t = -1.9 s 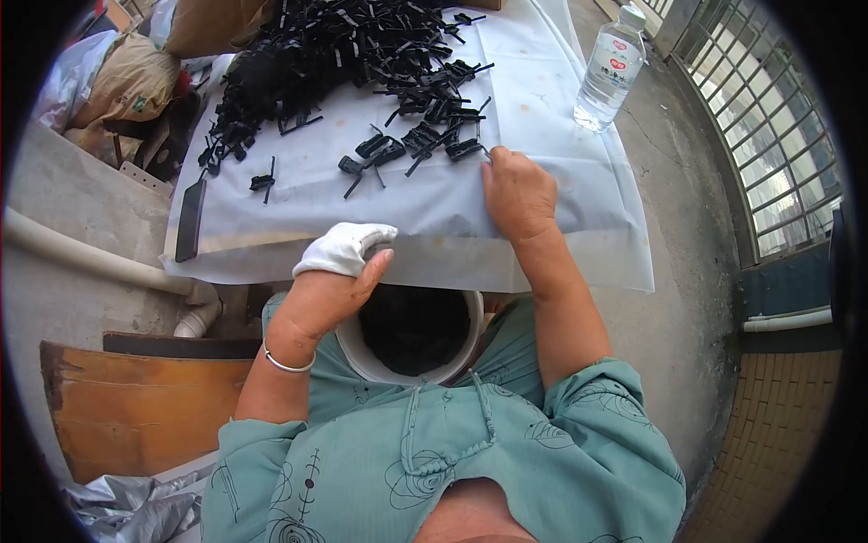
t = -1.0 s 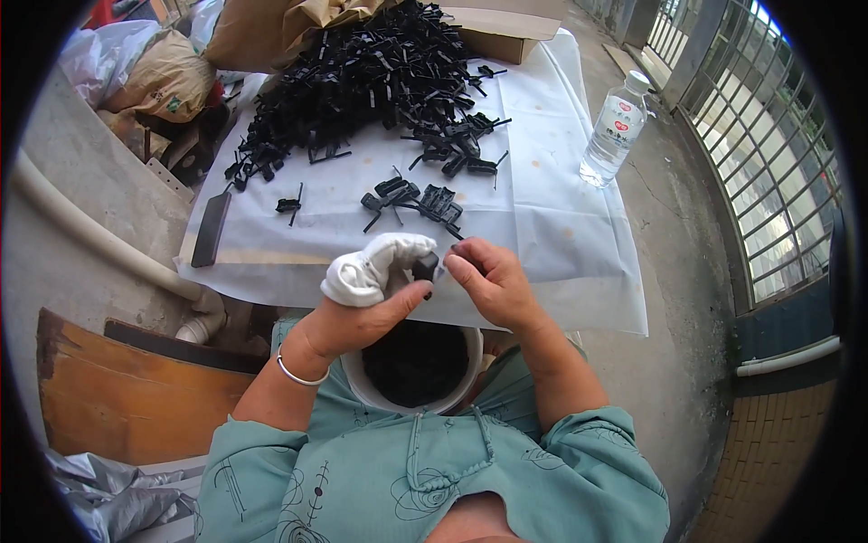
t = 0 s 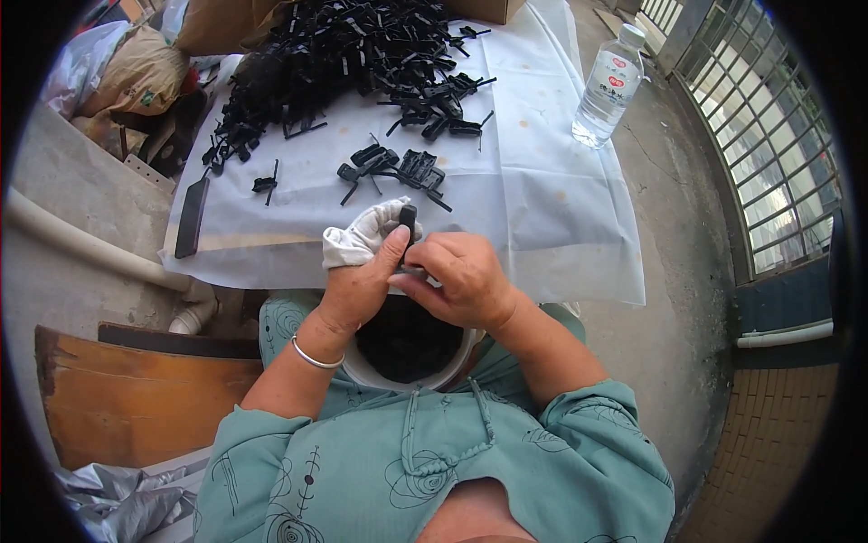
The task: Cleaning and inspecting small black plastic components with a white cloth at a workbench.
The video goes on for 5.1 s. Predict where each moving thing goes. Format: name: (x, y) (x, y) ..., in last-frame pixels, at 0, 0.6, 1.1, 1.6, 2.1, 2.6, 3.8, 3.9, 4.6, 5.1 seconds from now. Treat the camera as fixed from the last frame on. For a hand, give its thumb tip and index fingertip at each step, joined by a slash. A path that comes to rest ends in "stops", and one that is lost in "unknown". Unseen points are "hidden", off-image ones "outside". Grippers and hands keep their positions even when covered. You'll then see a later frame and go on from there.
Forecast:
black plastic clip: (407, 221) (407, 231) (371, 215) (391, 233) hidden hidden hidden hidden hidden hidden
black plastic clip: (433, 178) (433, 178) (433, 178) (433, 178) (433, 180) (389, 217) (373, 216) (365, 218) (387, 237) hidden
black plastic clip: (420, 168) (420, 168) (420, 168) (420, 168) (420, 168) (420, 168) (420, 168) (420, 168) (420, 168) (449, 159)
left hand: (402, 228)/(407, 208) (409, 247)/(407, 215) (381, 225)/(383, 196) (396, 248)/(405, 224) (391, 251)/(396, 226) (382, 214)/(388, 199) (379, 224)/(376, 205) (374, 224)/(374, 199) (392, 250)/(396, 226) (392, 243)/(390, 222)
right hand: (402, 269)/(418, 258) (411, 231)/(420, 249) (421, 243)/(424, 234) (405, 243)/(416, 250) (446, 202)/(454, 202) (402, 253)/(417, 241) (415, 240)/(422, 240) (414, 242)/(419, 235) (394, 245)/(406, 258) (439, 199)/(449, 197)

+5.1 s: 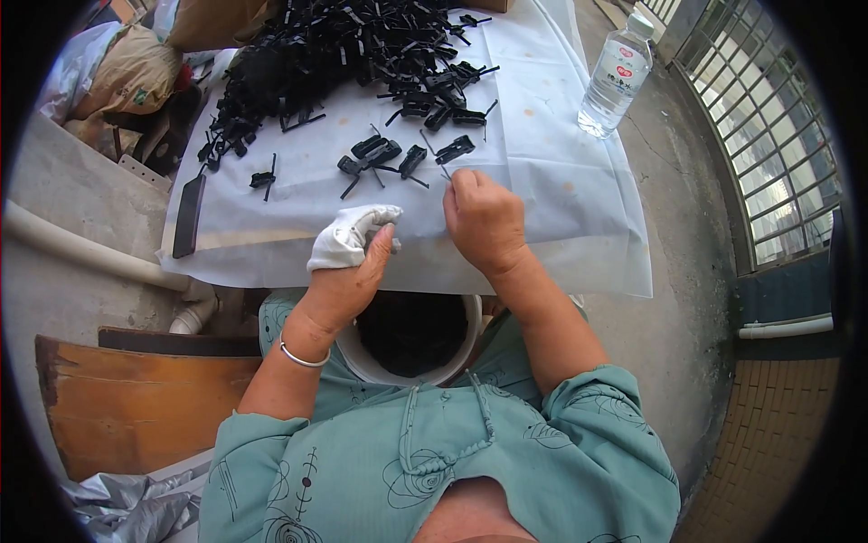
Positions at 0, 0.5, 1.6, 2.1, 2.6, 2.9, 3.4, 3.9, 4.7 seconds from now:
black plastic clip: (454, 149) (415, 219) (400, 227) (389, 237) (372, 234) hidden hidden hidden hidden
black plastic clip: (412, 160) (412, 160) (412, 160) (412, 160) (413, 161) (414, 177) (404, 218) (393, 223) (371, 226)
left hand: (397, 237)/(394, 214) (403, 228)/(408, 203) (402, 241)/(416, 214) (392, 248)/(402, 225) (388, 229)/(390, 208) (399, 237)/(398, 220) (399, 229)/(404, 203) (399, 235)/(397, 203) (379, 240)/(393, 215)
right hand: (444, 191)/(455, 188) (414, 227)/(428, 219) (410, 238)/(417, 235) (397, 240)/(405, 255) (426, 189)/(432, 185) (434, 218)/(439, 222) (399, 218)/(411, 229) (400, 221)/(402, 241) (388, 228)/(392, 219)

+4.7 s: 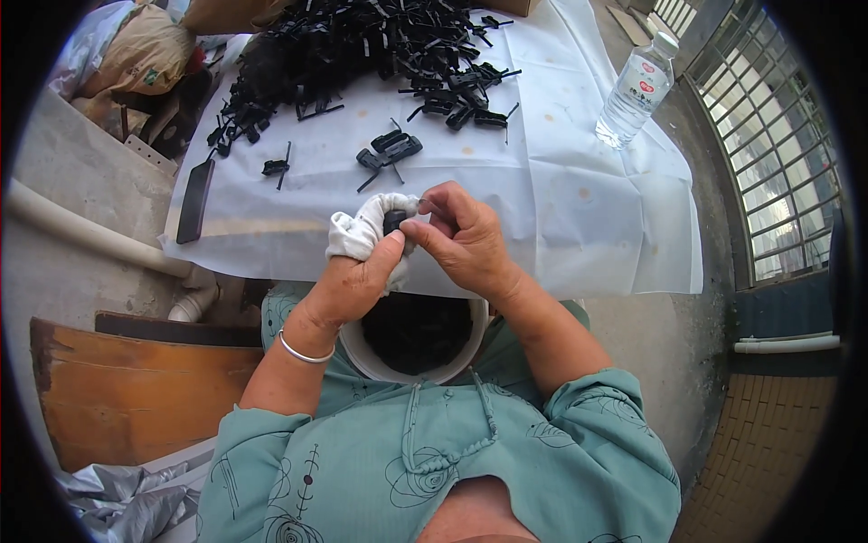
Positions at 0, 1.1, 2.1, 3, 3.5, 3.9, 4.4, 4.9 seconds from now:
black plastic clip: (395, 221) (369, 233) (368, 220) (352, 246) hidden hidden hidden hidden
black plastic clip: (369, 160) (369, 160) (369, 160) (369, 160) (376, 169) (389, 194) (393, 198) (381, 196)
left hand: (399, 236)/(413, 211) (383, 245)/(381, 205) (368, 239)/(378, 214) (363, 262)/(364, 232) (332, 201)/(338, 187) (385, 209)/(386, 182) (394, 217)/(394, 186) (382, 210)/(379, 184)
right hand: (408, 224)/(413, 216) (387, 228)/(396, 248) (384, 226)/(382, 211) (374, 237)/(385, 254) (400, 188)/(400, 179) (385, 218)/(399, 211) (399, 204)/(406, 221) (391, 202)/(388, 219)

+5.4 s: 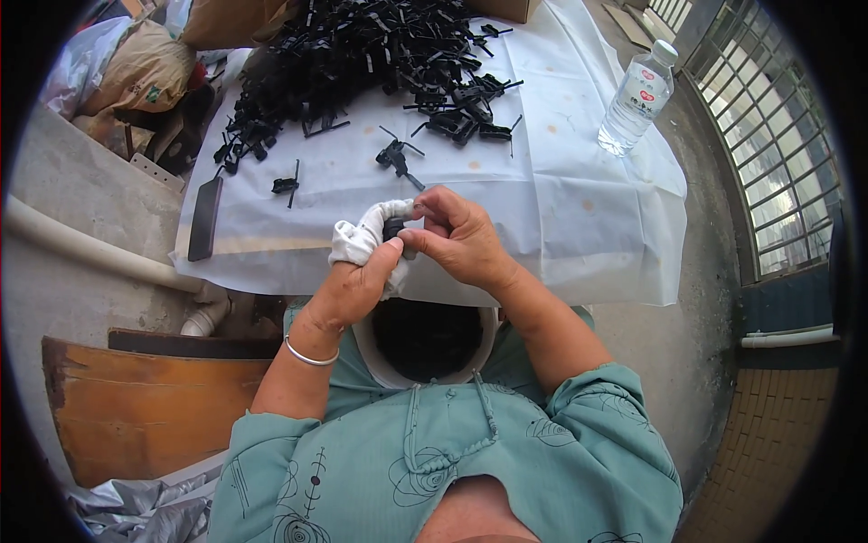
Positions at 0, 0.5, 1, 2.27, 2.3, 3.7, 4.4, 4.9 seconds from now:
black plastic clip: (285, 185) (285, 185) (288, 183) (425, 221) (421, 220) (392, 215) (394, 225) hidden
left hand: (398, 242)/(413, 213) (397, 241)/(402, 221) (281, 185)/(282, 165) (417, 234)/(422, 203) (418, 237)/(423, 204) (385, 219)/(396, 186) (398, 237)/(404, 214) (366, 218)/(376, 205)
right hand: (407, 229)/(412, 223) (397, 231)/(408, 240) (418, 218)/(431, 219) (425, 213)/(427, 221) (423, 210)/(425, 223) (423, 225)/(431, 217) (398, 230)/(411, 247) (400, 158)/(408, 148)

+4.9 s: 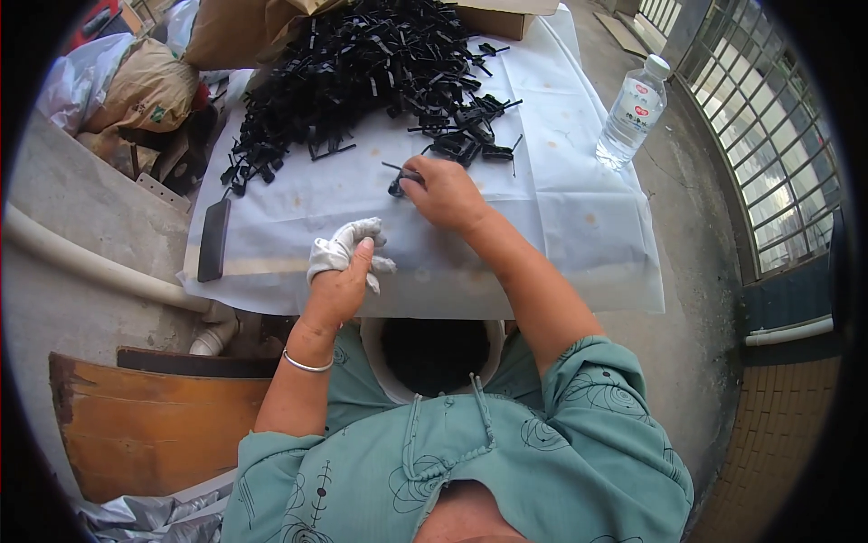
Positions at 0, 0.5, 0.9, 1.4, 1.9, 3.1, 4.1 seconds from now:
black plastic clip: (412, 178) (425, 237) (420, 248) (408, 236) (383, 227) (395, 268) hidden
black plastic clip: (397, 186) (397, 186) (397, 186) (397, 186) (397, 186) (397, 186) (413, 242)
left hand: (373, 240)/(382, 227) (410, 236)/(421, 223) (411, 249)/(418, 224) (414, 250)/(411, 223) (390, 236)/(394, 211) (400, 274)/(401, 242) (409, 249)/(413, 228)
right hand: (404, 180)/(410, 169) (420, 218)/(415, 209) (414, 232)/(434, 231) (411, 236)/(418, 253) (424, 242)/(426, 237) (410, 254)/(427, 258) (412, 235)/(423, 235)

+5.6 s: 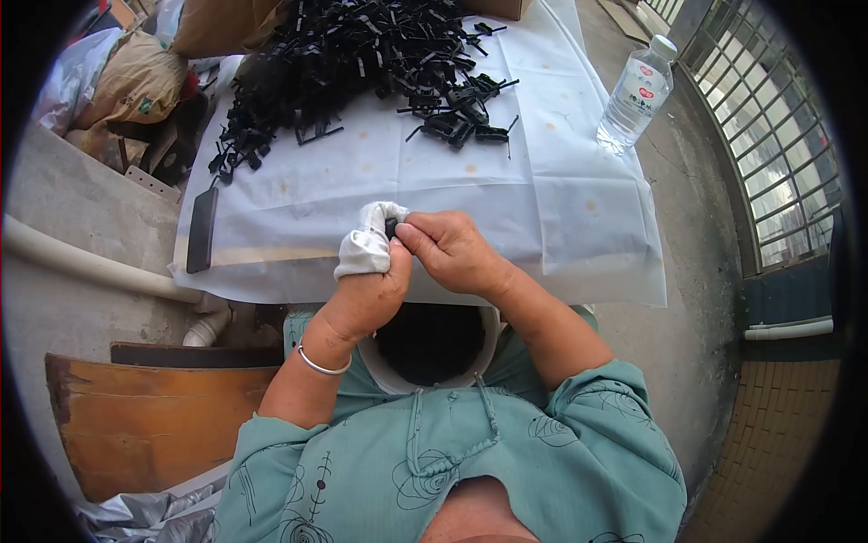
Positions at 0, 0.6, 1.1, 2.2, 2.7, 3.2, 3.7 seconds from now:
pile of black plastic clips: (359, 61) (373, 46) (390, 58) (402, 101) (377, 100) stops
black plastic clip: hidden hidden hidden (400, 245) (404, 236) (427, 247) (392, 257)
left hand: (398, 240)/(402, 213) (283, 47)/(278, 45) (357, 31)/(356, 40) (373, 93)/(385, 82) (356, 226)/(360, 210) (358, 248)/(357, 225) (389, 268)/(386, 240)
right hand: (400, 230)/(411, 244) (436, 221)/(453, 233) (433, 237)/(448, 244) (456, 203)/(470, 201) (405, 258)/(426, 242) (442, 250)/(449, 248) (394, 298)/(398, 275)

